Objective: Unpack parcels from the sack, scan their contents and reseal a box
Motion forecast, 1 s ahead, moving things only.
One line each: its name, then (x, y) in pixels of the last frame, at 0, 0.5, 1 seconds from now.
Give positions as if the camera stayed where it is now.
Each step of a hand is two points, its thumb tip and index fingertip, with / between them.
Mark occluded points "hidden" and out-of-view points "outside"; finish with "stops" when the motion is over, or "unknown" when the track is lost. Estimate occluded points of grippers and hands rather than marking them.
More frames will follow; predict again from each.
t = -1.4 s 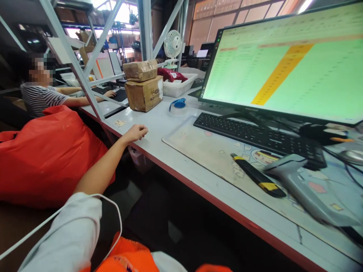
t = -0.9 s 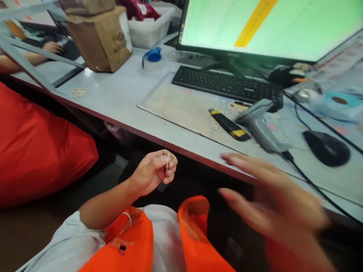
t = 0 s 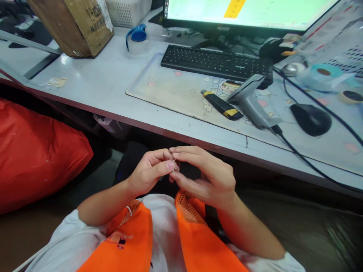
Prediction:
right hand: (173, 171)/(171, 157) (172, 172)/(174, 150) (175, 173)/(173, 165)

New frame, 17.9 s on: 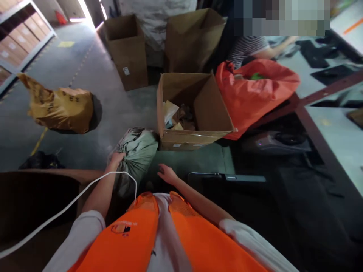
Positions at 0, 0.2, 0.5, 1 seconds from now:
tied gray-green woven sack: hidden (131, 153) (128, 147) (130, 146)
right hand: (159, 173)/(158, 165) (135, 169)/(128, 153) (128, 158)/(123, 149) (135, 155)/(135, 153)

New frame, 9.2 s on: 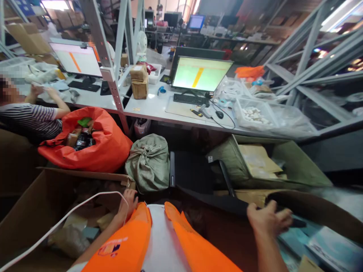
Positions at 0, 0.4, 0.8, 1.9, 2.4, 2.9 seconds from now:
tied gray-green woven sack: (149, 162) (149, 162) (147, 159) (165, 142) (160, 152) (150, 150)
left hand: (137, 198)/(138, 195) (142, 193)/(143, 192) (146, 166)/(143, 164) (156, 134)/(152, 133) (139, 150)/(136, 148) unknown
right hand: (249, 199)/(271, 197) (189, 189)/(190, 185) (203, 189)/(205, 192) (213, 183)/(210, 186) (211, 185)/(209, 187) (207, 184)/(206, 186)

